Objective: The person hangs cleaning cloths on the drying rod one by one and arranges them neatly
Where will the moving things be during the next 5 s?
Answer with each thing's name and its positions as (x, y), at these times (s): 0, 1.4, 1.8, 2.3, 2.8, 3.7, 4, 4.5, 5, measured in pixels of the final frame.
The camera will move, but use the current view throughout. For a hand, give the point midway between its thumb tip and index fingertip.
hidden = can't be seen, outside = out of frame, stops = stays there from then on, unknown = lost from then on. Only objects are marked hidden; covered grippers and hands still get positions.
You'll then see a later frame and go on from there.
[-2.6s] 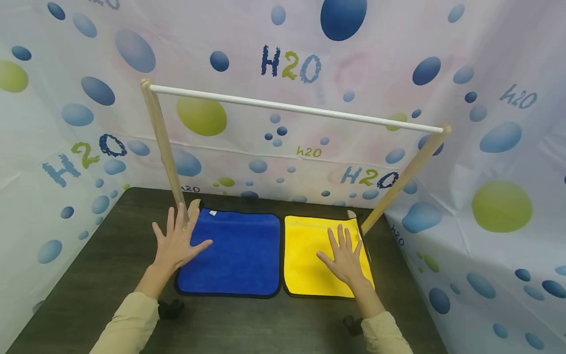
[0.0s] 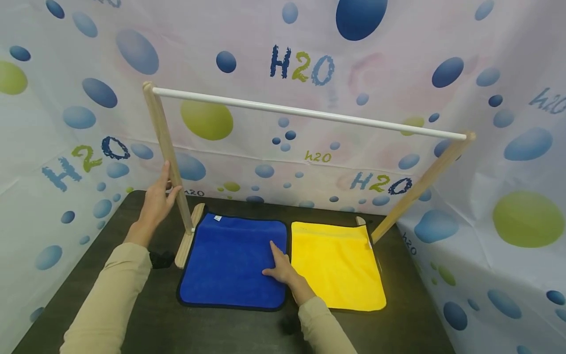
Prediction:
blue cleaning cloth: (236, 261) (234, 264) (249, 261) (261, 245) (267, 218) (260, 188) (250, 173) (236, 160) (237, 143)
right hand: (265, 257) (263, 250) (268, 240) (280, 220) (294, 189) (289, 147) (277, 130) (262, 104) (264, 76)

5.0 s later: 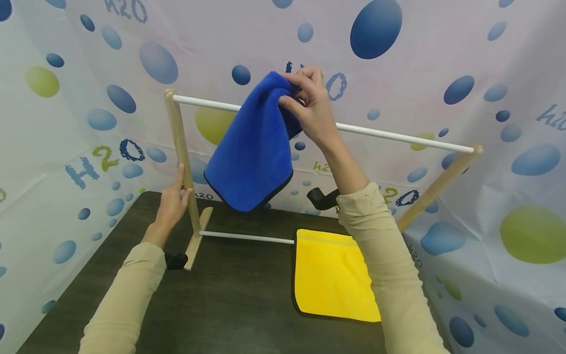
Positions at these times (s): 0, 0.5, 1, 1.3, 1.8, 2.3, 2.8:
blue cleaning cloth: (253, 147) (274, 126) stops
left hand: (185, 177) (186, 177) (185, 177) (185, 178) (184, 175) (220, 163) (229, 139)
right hand: (280, 86) (307, 71) (313, 79) stops

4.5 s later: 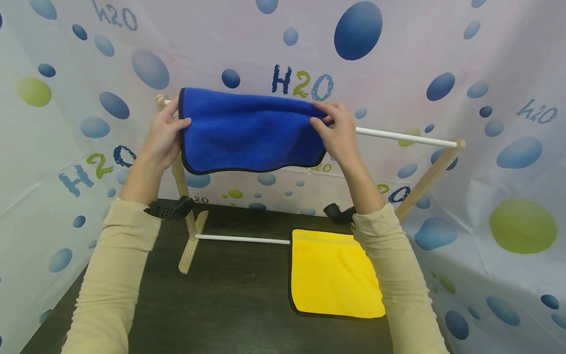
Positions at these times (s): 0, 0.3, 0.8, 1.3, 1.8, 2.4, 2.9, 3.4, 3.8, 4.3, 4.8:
blue cleaning cloth: (250, 132) (254, 141) (254, 144) (253, 145) (259, 146) (262, 112) (253, 140) (250, 145) (250, 144) (241, 145) (243, 142)
left hand: (189, 104) (186, 106) (186, 113) (190, 115) (201, 111) (194, 92) (188, 104) (182, 112) (185, 119) (169, 112) (166, 115)
right hand: (312, 109) (322, 116) (339, 130) (328, 137) (335, 114) (313, 81) (321, 108) (332, 123) (315, 137) (310, 124) (318, 125)

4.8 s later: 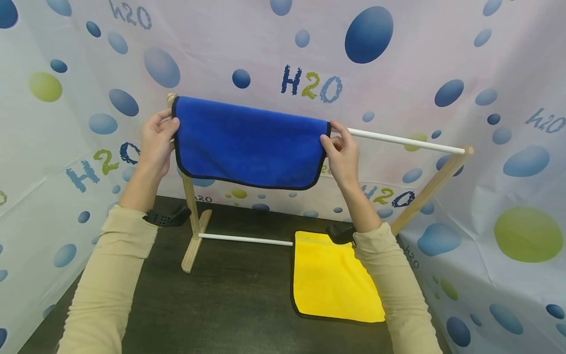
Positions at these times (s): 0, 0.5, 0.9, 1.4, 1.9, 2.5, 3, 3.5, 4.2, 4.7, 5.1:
left hand: (177, 113) (175, 113) (179, 122) (179, 128) (179, 150) (184, 176) (188, 179) (189, 183) (189, 188) stops
right hand: (327, 127) (321, 127) (322, 128) (323, 132) (321, 154) (327, 186) (338, 211) (353, 232) (360, 252) (365, 259) (362, 269)

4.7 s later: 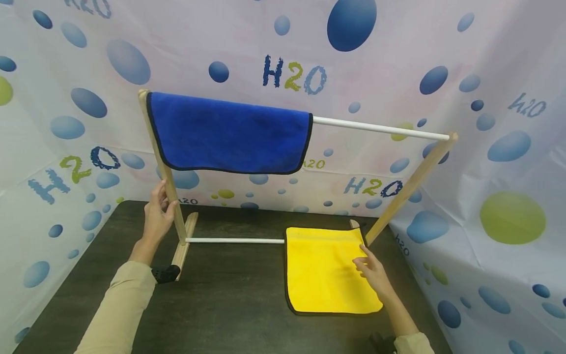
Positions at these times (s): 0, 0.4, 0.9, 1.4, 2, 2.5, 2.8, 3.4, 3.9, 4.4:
yellow cleaning cloth: (330, 270) (330, 270) (330, 270) (327, 269) (323, 267) (330, 256) (343, 248) (361, 233) (388, 221) (427, 187)
right hand: (356, 253) (354, 262) (347, 271) (344, 273) (345, 254) (348, 240) (355, 229) (382, 206) (419, 187) (472, 141)

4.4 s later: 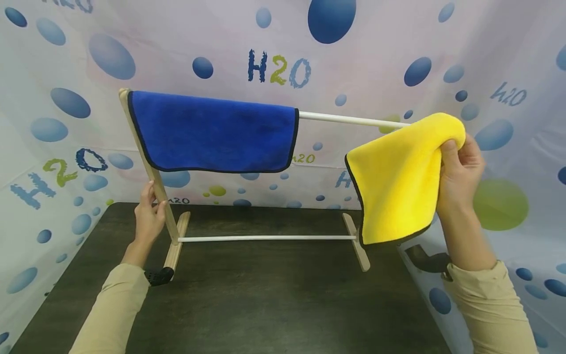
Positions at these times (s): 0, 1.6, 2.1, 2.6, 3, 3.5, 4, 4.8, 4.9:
yellow cleaning cloth: (399, 177) hidden (376, 116) (381, 123) (386, 128) (374, 140) stops
left hand: (156, 191) (155, 192) (155, 192) (155, 192) (155, 192) (155, 192) (155, 195) (258, 167) (285, 163)

